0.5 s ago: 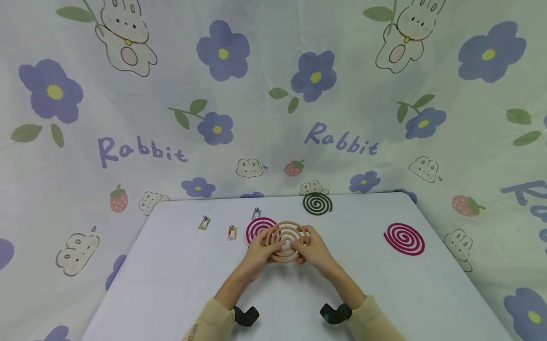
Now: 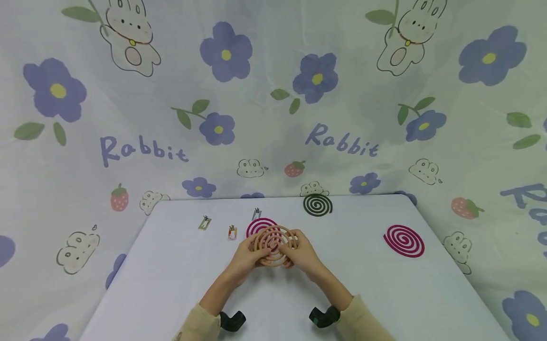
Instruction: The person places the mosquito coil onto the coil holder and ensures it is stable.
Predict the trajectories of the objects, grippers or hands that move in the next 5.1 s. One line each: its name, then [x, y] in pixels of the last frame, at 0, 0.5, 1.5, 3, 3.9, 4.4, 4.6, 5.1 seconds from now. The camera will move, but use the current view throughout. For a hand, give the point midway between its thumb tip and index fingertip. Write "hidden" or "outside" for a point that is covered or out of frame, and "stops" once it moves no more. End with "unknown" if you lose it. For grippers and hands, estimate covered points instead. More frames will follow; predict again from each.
beige mosquito coil: [274, 246] [264, 254] [251, 253] [234, 244] [228, 230] [229, 228] stops
left hand: [264, 243] [252, 248] [238, 247] [222, 240] [219, 224] [220, 221] stops
right hand: [277, 244] [264, 250] [252, 248] [231, 239] [227, 227] [229, 224] stops

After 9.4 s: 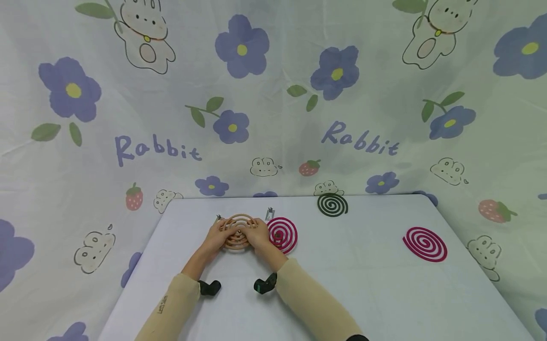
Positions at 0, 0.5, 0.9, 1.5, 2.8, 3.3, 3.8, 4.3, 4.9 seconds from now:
right hand: [237, 227] [236, 226] [236, 226] [236, 227] [239, 228] [238, 228] [237, 231] [235, 234] [232, 239]

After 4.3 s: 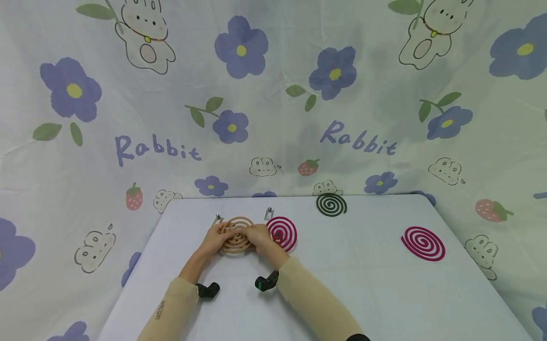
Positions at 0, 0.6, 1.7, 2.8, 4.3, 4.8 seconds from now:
left hand: [230, 228] [229, 233] [228, 234] [228, 234] [224, 235] [218, 236]
right hand: [234, 234] [231, 238] [234, 237] [234, 238] [240, 239] [245, 243]

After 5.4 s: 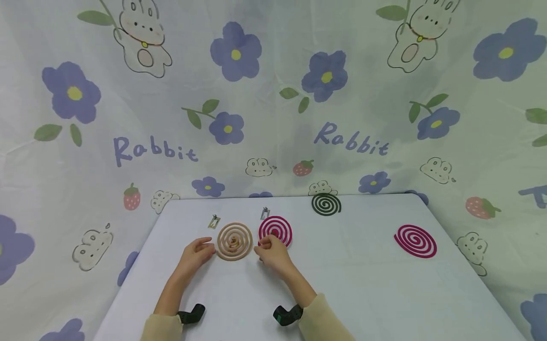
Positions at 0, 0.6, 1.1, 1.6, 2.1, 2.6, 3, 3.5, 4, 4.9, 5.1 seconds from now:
left hand: [206, 245] [210, 257] [227, 255] [245, 247] [262, 232] [280, 213] [289, 194] [294, 173] [305, 187] [309, 205] [309, 208]
right hand: [252, 249] [287, 239] [315, 236] [329, 233] [335, 220] [335, 194] [330, 177] [328, 167] [335, 177] [336, 200] [335, 204]

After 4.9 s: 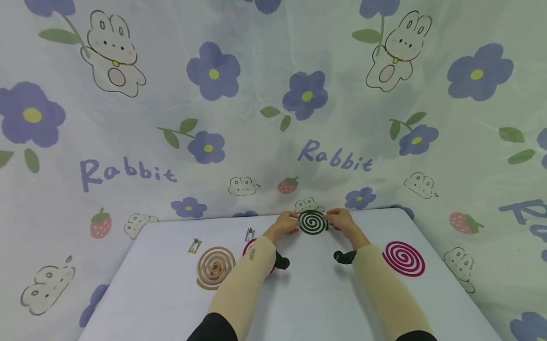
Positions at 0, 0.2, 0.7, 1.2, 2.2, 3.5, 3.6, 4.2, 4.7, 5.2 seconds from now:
dark green mosquito coil: [313, 222] [312, 222] [312, 222] [312, 221] [315, 213] [304, 217] [303, 218] [293, 229] [283, 238] [273, 244]
left hand: [295, 222] [294, 225] [297, 228] [297, 226] [301, 213] [293, 214] [291, 215] [281, 225] [271, 232] [262, 236]
right hand: [322, 216] [321, 220] [322, 224] [321, 223] [325, 217] [313, 216] [312, 219] [299, 227] [287, 237] [275, 243]

